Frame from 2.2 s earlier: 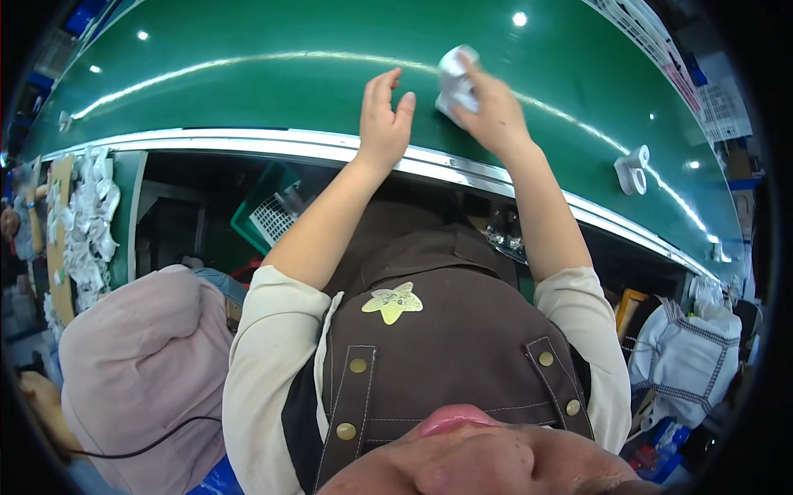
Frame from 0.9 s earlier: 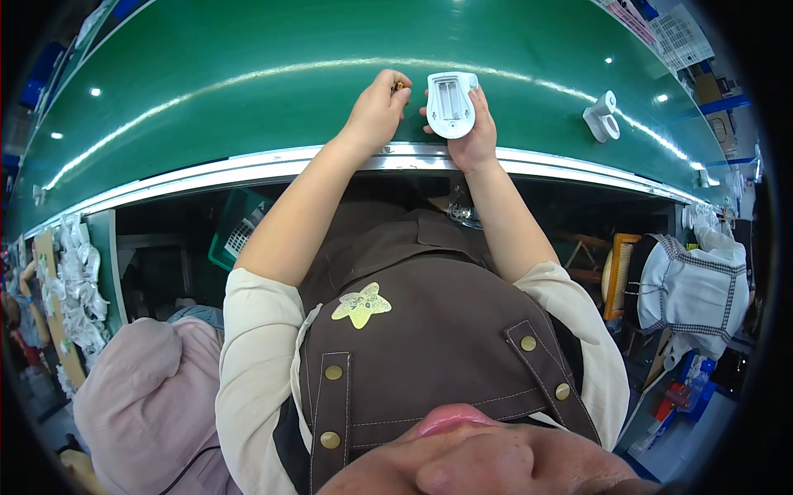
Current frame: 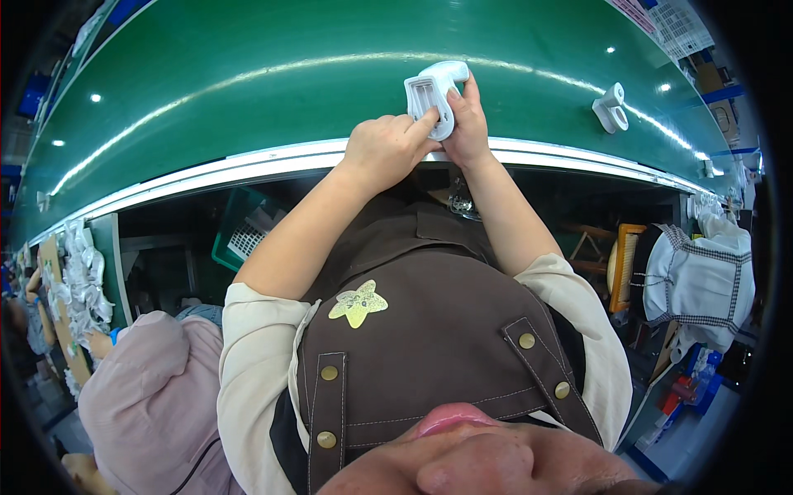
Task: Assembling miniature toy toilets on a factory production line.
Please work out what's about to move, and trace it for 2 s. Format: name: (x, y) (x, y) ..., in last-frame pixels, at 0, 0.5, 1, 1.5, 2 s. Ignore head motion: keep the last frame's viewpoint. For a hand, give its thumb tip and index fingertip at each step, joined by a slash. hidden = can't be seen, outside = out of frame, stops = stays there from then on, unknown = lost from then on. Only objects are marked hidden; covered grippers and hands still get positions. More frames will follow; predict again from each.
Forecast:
white miniature toy toilet: (435, 98) (428, 101) (429, 95) (438, 75) (456, 82)
left hand: (432, 146)/(433, 117) (433, 151)/(433, 127) (430, 141)/(436, 115) (399, 138)/(401, 123) (398, 139)/(397, 129)
right hand: (453, 90)/(449, 66) (446, 92)/(439, 64) (448, 84)/(441, 65) (436, 96)/(446, 50) (534, 166)/(547, 159)

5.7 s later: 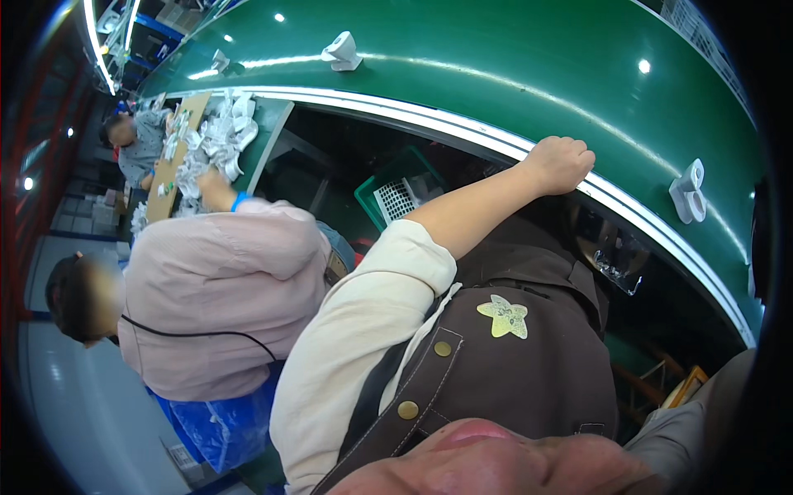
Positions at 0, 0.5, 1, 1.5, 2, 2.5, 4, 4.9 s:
white miniature toy toilet: (341, 52) (341, 52) (341, 52) (341, 52) (366, 46) (382, 46) (625, 113) (615, 119)
left hand: (584, 168)/(578, 167) (587, 167)/(579, 166) (585, 167)/(579, 167) (590, 159)/(588, 156) (391, 40)/(375, 40) (403, 44)/(391, 45) (586, 129)/(586, 121) (571, 169)/(585, 165)

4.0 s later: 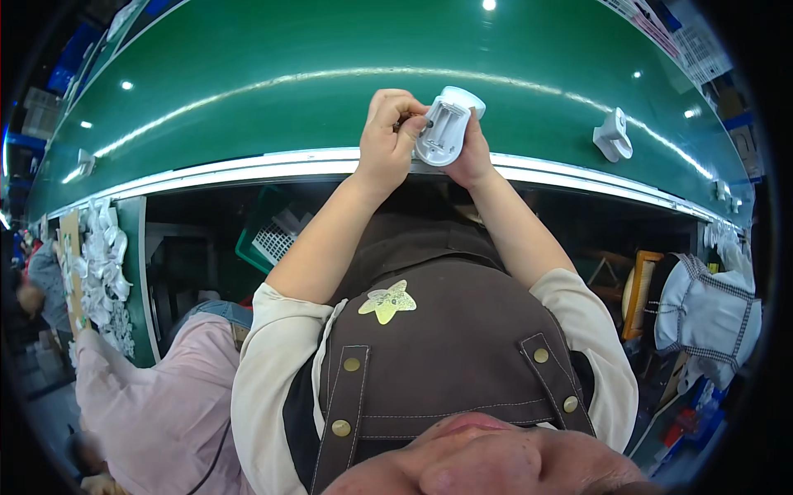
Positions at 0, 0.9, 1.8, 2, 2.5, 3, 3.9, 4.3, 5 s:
white miniature toy toilet: (447, 125) (439, 131) (419, 132) (408, 131) (396, 131) (384, 127) (356, 128) (316, 129) (287, 129)
black and gold batteries: (425, 123) (432, 129) (419, 131) (414, 129) (402, 131) (394, 131) (375, 122) (364, 117) (349, 110)
left hand: (423, 117)/(421, 109) (421, 162)/(433, 155) (410, 148)/(397, 131) (384, 144)/(383, 127) (372, 149)/(374, 124) (385, 143)/(388, 135) (380, 133)/(378, 117) (366, 133)/(356, 102) (360, 141)/(333, 97)
right hand: (478, 106)/(430, 102) (471, 105)/(416, 109) (452, 108)/(408, 112) (450, 105)/(406, 107) (439, 109)/(401, 107) (426, 108)/(391, 105) (410, 104)/(374, 105) (373, 114)/(360, 107) (373, 110)/(387, 88)

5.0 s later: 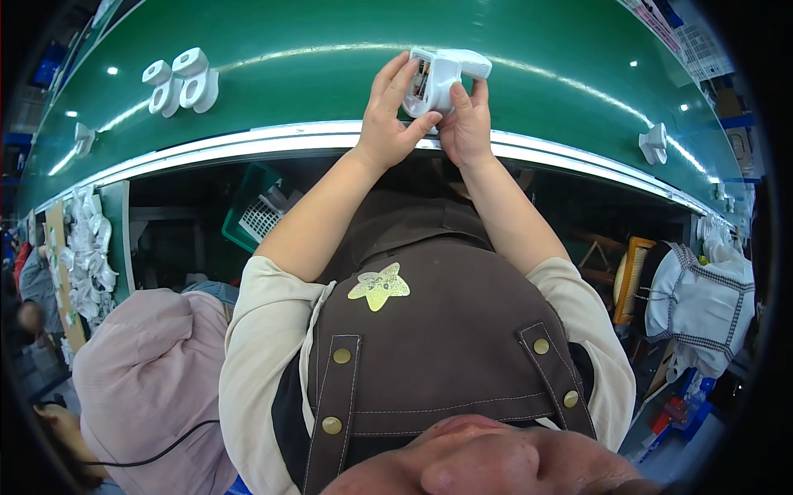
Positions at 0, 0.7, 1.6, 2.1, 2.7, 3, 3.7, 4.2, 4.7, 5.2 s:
white miniature toy toilet: (440, 80) (428, 83) (412, 85) (402, 84) (389, 84) (385, 85) (376, 83) stops
black and gold batteries: (421, 80) (413, 84) (392, 79) (383, 82) (367, 86) (362, 89) (352, 86) (348, 82) (361, 87) (372, 80)
left hand: (440, 116)/(417, 61) (420, 108)/(409, 74) (391, 85)/(386, 74) (379, 99)/(384, 72) (359, 101)/(361, 76) (349, 108)/(364, 84) (346, 95)/(349, 73) (352, 109)/(354, 81) (366, 129)/(355, 75) (365, 129)/(347, 73)
right hand: (457, 84)/(462, 63) (457, 81)/(447, 60) (427, 84)/(430, 59) (412, 84)/(422, 58) (401, 83)/(407, 58) (397, 84)/(403, 57) (387, 84)/(393, 57) (377, 81)/(388, 56) (388, 75)/(383, 56) (401, 70)/(387, 55)

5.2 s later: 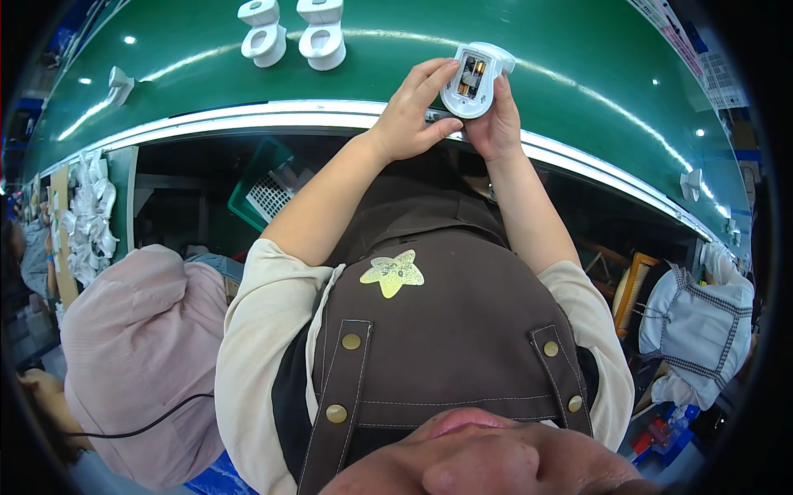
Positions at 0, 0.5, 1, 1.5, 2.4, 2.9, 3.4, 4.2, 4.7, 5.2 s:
white miniature toy toilet: (475, 79) (477, 79) (461, 44) (506, 36) (541, 76) (561, 81) stops
white miniature toy toilet: (322, 32) (322, 32) (322, 32) (322, 32) (322, 32) (357, 25) (413, 33) (411, 55) (447, 48) (442, 50)
black and gold batteries: (471, 78) (474, 78) (473, 80) (471, 81) (389, 60) (347, 54) (391, 50) (401, 47) (411, 57) (408, 60)
left hand: (461, 125)/(460, 66) (460, 123)/(459, 66) (418, 74)/(399, 35) (437, 79)/(434, 52) (489, 90)/(489, 86) (345, 56)/(349, 44) (397, 53)/(400, 45) (424, 51)/(419, 39) (420, 62)/(420, 50) (420, 64)/(416, 57)
right hand: (504, 76)/(483, 56) (507, 76)/(483, 57) (463, 63)/(479, 19) (506, 41)/(537, 17) (541, 79)/(570, 65) (389, 54)/(441, 9) (461, 47)/(475, 33) (482, 71)/(451, 53) (472, 69)/(446, 46) (468, 67)/(444, 45)

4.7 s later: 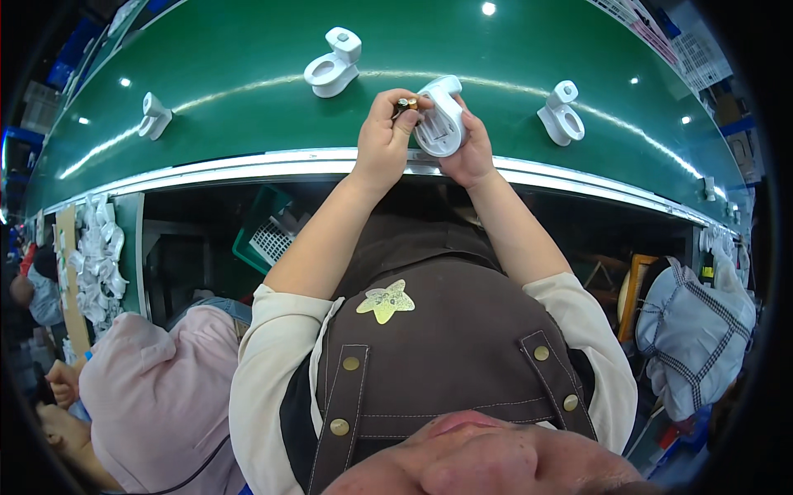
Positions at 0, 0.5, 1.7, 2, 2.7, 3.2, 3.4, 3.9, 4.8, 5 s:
white miniature toy toilet: (440, 118) (435, 118) (395, 116) (387, 115) (370, 109) (348, 113) (341, 113) (322, 113) (296, 116) (292, 117)
white miniature toy toilet: (333, 63) (333, 63) (333, 63) (333, 63) (294, 72) (244, 92) stops
black and gold batteries: (405, 106) (402, 111) (393, 120) (397, 112) (390, 105) (375, 108) (358, 110) (339, 105) (323, 104) (318, 102)
left hand: (415, 110)/(414, 97) (415, 112)/(410, 105) (406, 136)/(393, 108) (401, 119)/(377, 95) (295, 97)/(289, 87) (303, 113)/(300, 94) (325, 120)/(329, 109) (349, 124)/(347, 117) (332, 115)/(331, 111) (335, 126)/(333, 115)
right hand: (466, 110)/(439, 86) (463, 108)/(437, 85) (438, 105)/(415, 81) (436, 103)/(409, 83) (426, 95)/(393, 81) (412, 96)/(384, 82) (405, 97)/(380, 81) (390, 99)/(370, 78) (369, 99)/(355, 77) (366, 98)/(350, 79)

